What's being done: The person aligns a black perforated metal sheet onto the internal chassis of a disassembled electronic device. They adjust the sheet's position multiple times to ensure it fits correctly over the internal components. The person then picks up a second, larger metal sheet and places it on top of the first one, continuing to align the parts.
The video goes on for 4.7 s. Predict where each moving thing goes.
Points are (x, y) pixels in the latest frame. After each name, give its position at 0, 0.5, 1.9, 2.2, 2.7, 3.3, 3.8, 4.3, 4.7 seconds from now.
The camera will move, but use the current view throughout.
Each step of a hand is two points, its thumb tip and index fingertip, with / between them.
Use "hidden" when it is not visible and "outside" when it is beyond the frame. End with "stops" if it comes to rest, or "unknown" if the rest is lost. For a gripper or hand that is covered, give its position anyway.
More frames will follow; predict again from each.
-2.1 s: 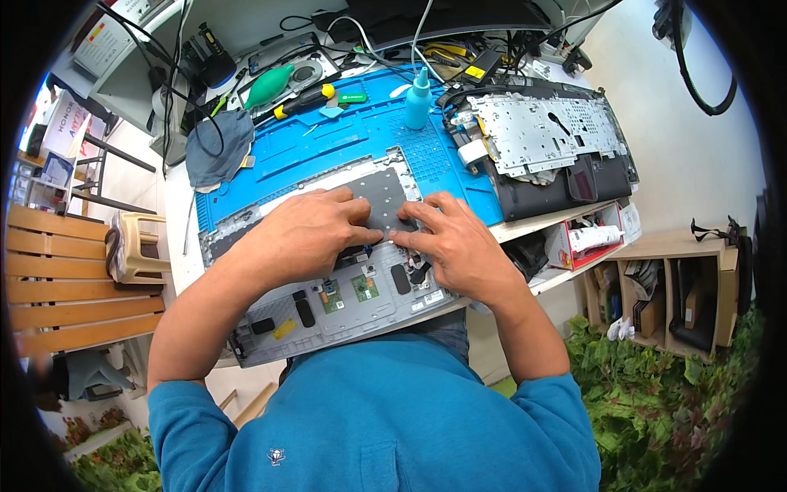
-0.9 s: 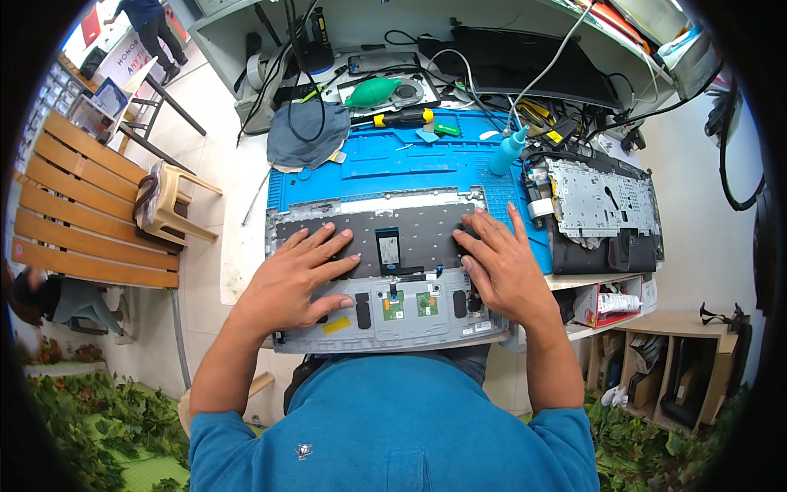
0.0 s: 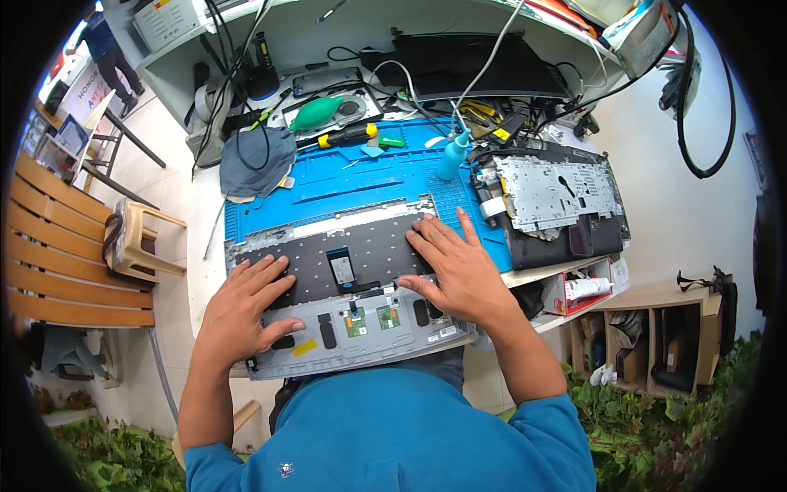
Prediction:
silver perforated metal plate: (559, 191) (559, 191) (561, 193) (561, 192) (561, 190) (574, 188) (633, 200) (356, 140) (284, 135)
left hand: (302, 329)/(289, 279) (292, 323)/(277, 272) (183, 252)/(180, 264) (188, 260)/(185, 271) (199, 263)/(195, 273) (215, 275)/(207, 284) (226, 279)/(219, 286) (116, 249)/(168, 105) (150, 220)/(141, 182)
right hand: (400, 283)/(414, 235) (415, 272)/(426, 237) (561, 230)/(572, 221) (550, 231)/(558, 210) (556, 228)/(554, 205) (578, 218)/(574, 209) (608, 246)/(611, 243) (340, 294)/(355, 305) (452, 240)/(486, 192)

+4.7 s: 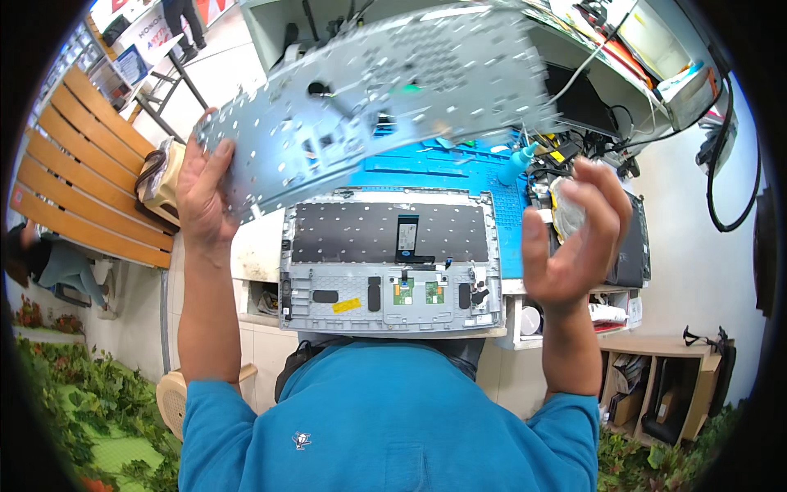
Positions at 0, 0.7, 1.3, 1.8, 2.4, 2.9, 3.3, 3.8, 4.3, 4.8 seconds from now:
silver perforated metal plate: (375, 105) (381, 183) (387, 210) (388, 218) (391, 218) (392, 222) (392, 224) stops
left hand: (230, 142)/(226, 107) (288, 176)/(281, 151) (296, 193)/(290, 167) (298, 198)/(292, 172) (305, 202)/(294, 173) (307, 206)/(292, 174) (308, 208)/(289, 171) (303, 216)/(284, 178) (303, 218)/(285, 182) (303, 215)/(274, 183)
right hand: (527, 214)/(561, 181) (479, 200)/(477, 195) (485, 237)/(485, 231) (484, 246)/(487, 240) (486, 247)/(490, 240) (485, 254)/(491, 254) (492, 255)/(491, 252) (502, 252)/(500, 242) (489, 271)/(494, 248) (490, 269)/(495, 248)

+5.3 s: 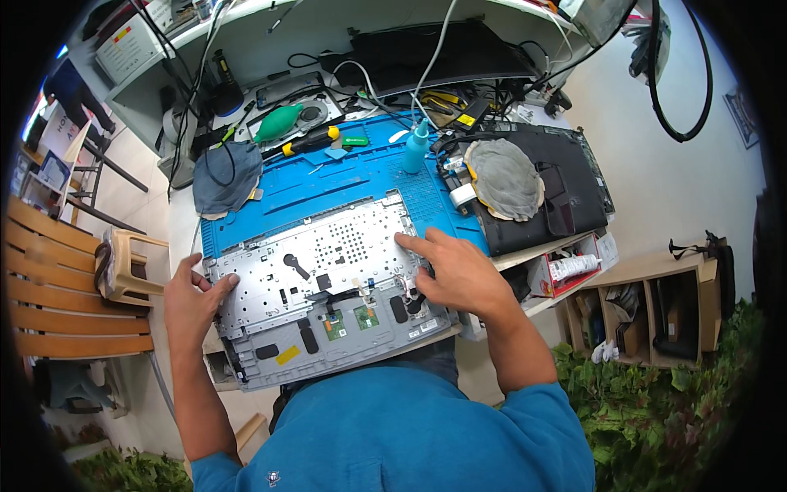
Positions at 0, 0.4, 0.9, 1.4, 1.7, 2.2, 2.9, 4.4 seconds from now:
left hand: (233, 280)/(200, 260) (236, 282)/(204, 267) (237, 284)/(205, 266) (221, 289)/(208, 275) (224, 293)/(214, 280) (227, 324)/(222, 311) (224, 333)/(221, 323) (223, 342)/(216, 323)
right hand: (424, 271)/(402, 236) (426, 271)/(404, 237) (428, 272)/(407, 238) (430, 260)/(415, 222) (421, 242)/(424, 210) (424, 245)/(426, 213) (425, 243)/(426, 215) (419, 248)/(427, 226)

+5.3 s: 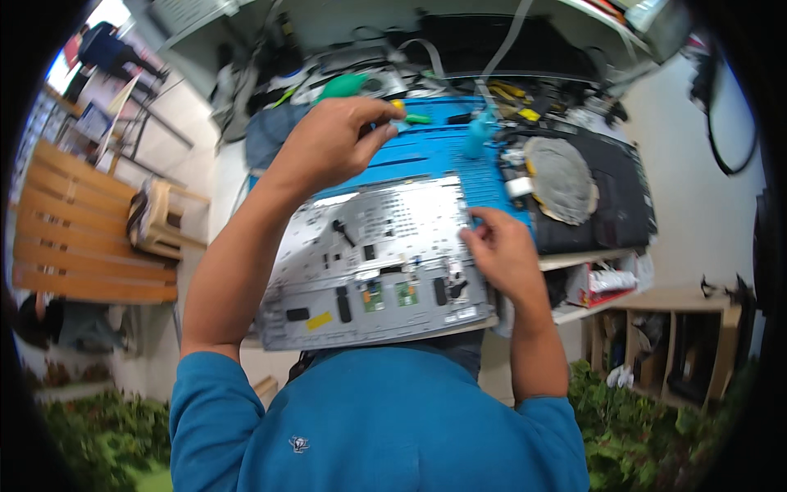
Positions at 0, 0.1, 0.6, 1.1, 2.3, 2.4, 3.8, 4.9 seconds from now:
left hand: (390, 130)/(393, 115) (313, 179)/(316, 164) (262, 286)/(258, 275) (266, 284)/(256, 269) (266, 285)/(269, 237) (266, 285)/(269, 237) (261, 250)/(259, 227) (270, 222)/(263, 217)
right hand: (464, 235)/(471, 215) (468, 235)/(475, 217) (483, 246)/(487, 225) (480, 244)/(485, 226) (303, 267)/(288, 243) (303, 267)/(288, 243) (312, 268)/(290, 243) (309, 272)/(290, 244)

